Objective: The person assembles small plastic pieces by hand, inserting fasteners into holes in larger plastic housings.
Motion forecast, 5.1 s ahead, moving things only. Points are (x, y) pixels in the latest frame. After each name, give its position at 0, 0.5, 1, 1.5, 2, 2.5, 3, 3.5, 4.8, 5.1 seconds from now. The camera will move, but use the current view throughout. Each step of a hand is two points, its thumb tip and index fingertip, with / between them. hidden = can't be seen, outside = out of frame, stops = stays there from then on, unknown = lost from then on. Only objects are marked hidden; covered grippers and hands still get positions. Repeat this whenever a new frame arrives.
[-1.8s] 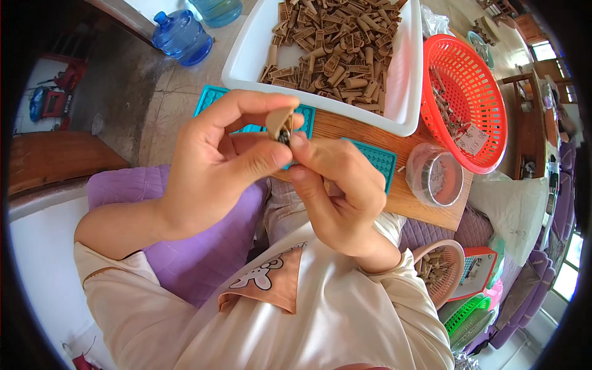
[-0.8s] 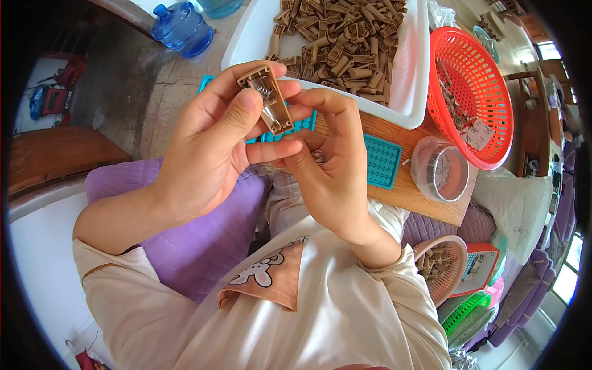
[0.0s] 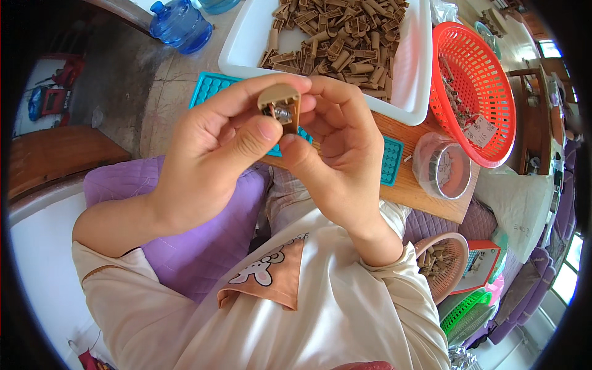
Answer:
brown plastic housing half: (280, 107) (279, 117) (270, 120) (264, 121) (270, 130) (276, 134) (276, 137) (276, 145) (284, 175) (293, 170)
LED wire light module: (280, 113) (279, 123) (277, 125) (263, 116) (271, 130) (279, 141) (280, 148) (284, 154) (287, 174) (292, 162)
left hand: (274, 123)/(295, 83) (280, 131)/(293, 92) (271, 124)/(282, 95) (250, 103)/(270, 86) (264, 117)/(276, 98) (283, 149)/(285, 104) (285, 157)/(291, 115) (284, 167)/(289, 122) (290, 176)/(299, 136) (299, 167)/(309, 140)
right hand: (290, 139)/(300, 87) (280, 138)/(284, 104) (278, 143)/(270, 110) (281, 170)/(276, 107) (283, 151)/(283, 109) (283, 161)/(281, 124) (278, 159)/(279, 126) (279, 160)/(284, 122) (343, 167)/(340, 135) (365, 157)/(365, 142)

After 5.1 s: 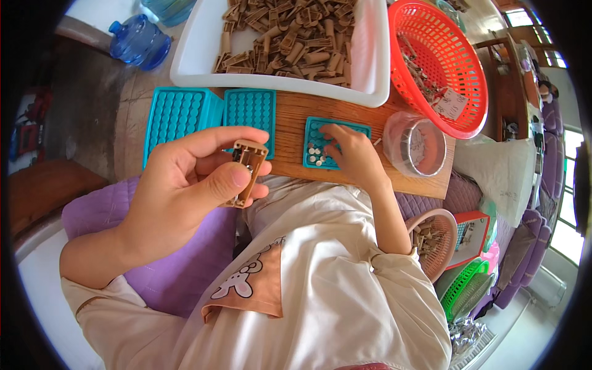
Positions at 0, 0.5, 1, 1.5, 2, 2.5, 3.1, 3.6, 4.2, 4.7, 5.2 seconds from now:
brown plastic housing half: (245, 173) (249, 163) (250, 163) (256, 167) (261, 173) (254, 165) (256, 169) (264, 175) (255, 180) (259, 223) (257, 223)
LED wire light module: (243, 165) (247, 162) (248, 162) (252, 169) (257, 176) (250, 165) (252, 171) (260, 180) (258, 184) (264, 223) (263, 223)
left hand: (248, 169)/(259, 139) (255, 174)/(257, 133) (253, 173)/(260, 142) (259, 181)/(269, 154) (264, 201)/(266, 157) (255, 183)/(264, 154) (258, 180)/(271, 162) (263, 204)/(267, 160) (250, 201)/(258, 171) (262, 233)/(276, 212) (264, 236)/(279, 215)
right hand: (332, 147)/(330, 132) (322, 144)/(325, 133) (283, 175)/(292, 169) (317, 147)/(315, 133) (307, 175)/(329, 163) (291, 175)/(305, 166) (316, 151)/(313, 144) (274, 188)/(295, 178) (275, 190)/(273, 177) (304, 157)/(290, 111) (358, 25)/(357, 20)

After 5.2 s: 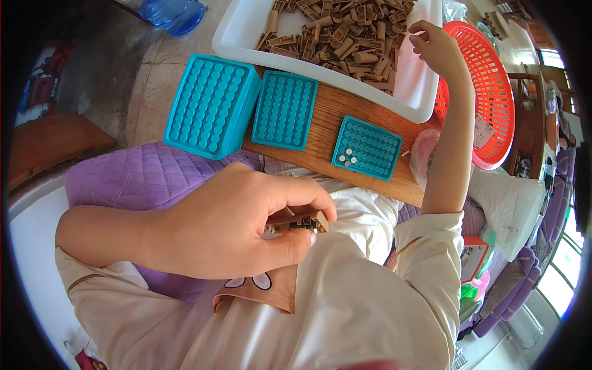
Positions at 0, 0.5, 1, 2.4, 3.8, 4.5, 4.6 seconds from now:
brown plastic housing half: (298, 223) (297, 225) (304, 232) (330, 103) (317, 147) (314, 187) (315, 180)
LED wire light module: (304, 224) (302, 226) (311, 233) hidden hidden (332, 220) (332, 211)
brown plastic housing cover half: hidden hidden hidden (344, 99) (327, 149) (321, 191) (322, 184)
left hand: (305, 238)/(321, 218) (305, 244)/(317, 223) (306, 248)/(325, 228) (340, 134)/(336, 73) (340, 144)/(331, 117) (337, 161)/(331, 171) (329, 148)/(332, 159)
right hand: (411, 36)/(410, 30) (394, 30)/(393, 25) outside (334, 139)/(337, 104) (420, 170)/(420, 154) (441, 155)/(440, 153) (445, 158)/(445, 155)

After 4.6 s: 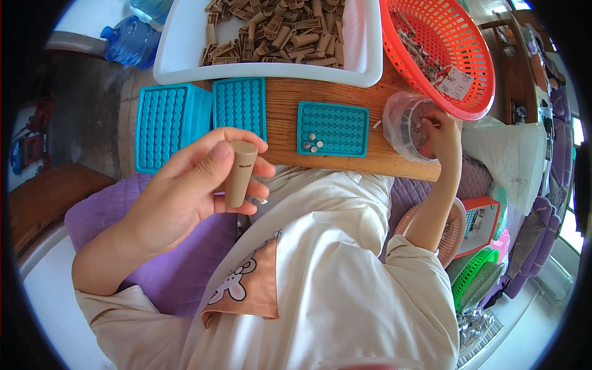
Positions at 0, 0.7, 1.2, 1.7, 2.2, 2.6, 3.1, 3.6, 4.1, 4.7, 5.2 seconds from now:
brown plastic housing half: (237, 174) (245, 168) (239, 163) (240, 153) (241, 159) (237, 149) (239, 153) (249, 156) (233, 144) (225, 126) (225, 127)
LED wire light module: (262, 201) (252, 195) (246, 191) (242, 191) (245, 200) (244, 192) (248, 196) (245, 194) (244, 184) (239, 170) (240, 171)
brown plastic housing cover half: (244, 176) (253, 169) (246, 163) (247, 153) (247, 158) (244, 148) (245, 151) (256, 155) (240, 143) (231, 124) (231, 125)
small plastic insulating tab: hidden (371, 111) (267, 139) (261, 132) (258, 135) (252, 129) (252, 130) (264, 133) (245, 125) hidden hidden
left hand: (229, 140)/(259, 149) (236, 145)/(259, 134) (225, 137)/(257, 125) (227, 128)/(255, 124) (227, 133)/(250, 135) (223, 129)/(245, 130) (223, 133)/(246, 134) (233, 132)/(259, 132) (220, 124)/(240, 124) (212, 110)/(233, 114) (213, 110)/(235, 114)
right hand: (425, 120)/(425, 117) (381, 109)/(382, 105) (279, 139)/(287, 133) (264, 135)/(272, 129) (259, 133)/(265, 130) (252, 130)/(256, 125) (255, 125)/(257, 127) (264, 131)/(266, 127) (248, 126)/(249, 123) (240, 104)/(238, 105) (239, 98)/(236, 101)

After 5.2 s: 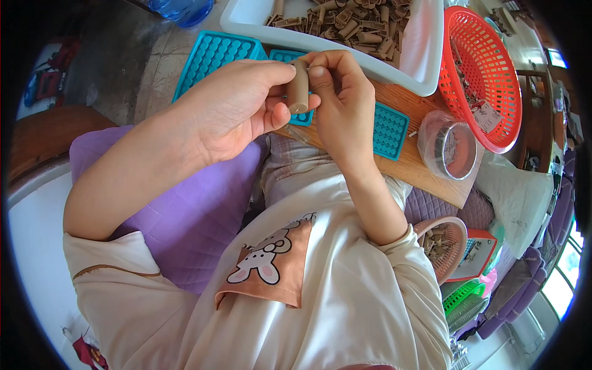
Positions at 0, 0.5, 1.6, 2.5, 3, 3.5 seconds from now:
brown plastic housing half: (296, 87) (349, 141) hidden hidden hidden hidden
LED wire light module: (299, 135) (337, 124) hidden hidden hidden hidden
brown plastic housing cover half: (303, 87) (353, 143) hidden hidden hidden hidden
left hand: (294, 65)/(311, 78) (313, 74)/(323, 73) (322, 217)/(319, 214) (329, 205)/(342, 146) (341, 198)/(353, 141) (323, 96)/(325, 101)
right hand: (317, 66)/(312, 68) (378, 148)/(382, 123) (358, 36)/(354, 34) (382, 28)/(365, 23) (373, 32)/(368, 30) (384, 13)/(384, 3)

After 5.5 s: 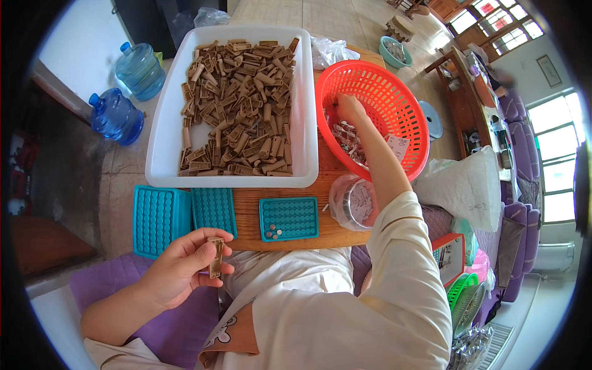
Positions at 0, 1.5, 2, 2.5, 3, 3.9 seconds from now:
brown plastic housing half: (216, 257) (189, 251) (187, 254) (180, 246) (192, 227) (194, 229)
LED wire light module: hidden (253, 216) (241, 225) (240, 215) (227, 224) (205, 233)
left hand: (212, 245)/(226, 239) (219, 262)/(219, 245) (220, 264)/(212, 248) (204, 248)/(204, 226) (202, 243)/(203, 209) (205, 254)/(200, 205)
right hand: (338, 104)/(337, 101) (241, 248)/(228, 244) (233, 254)/(226, 244) (235, 240)/(233, 229) (231, 233)/(234, 222) (214, 246)/(219, 241)

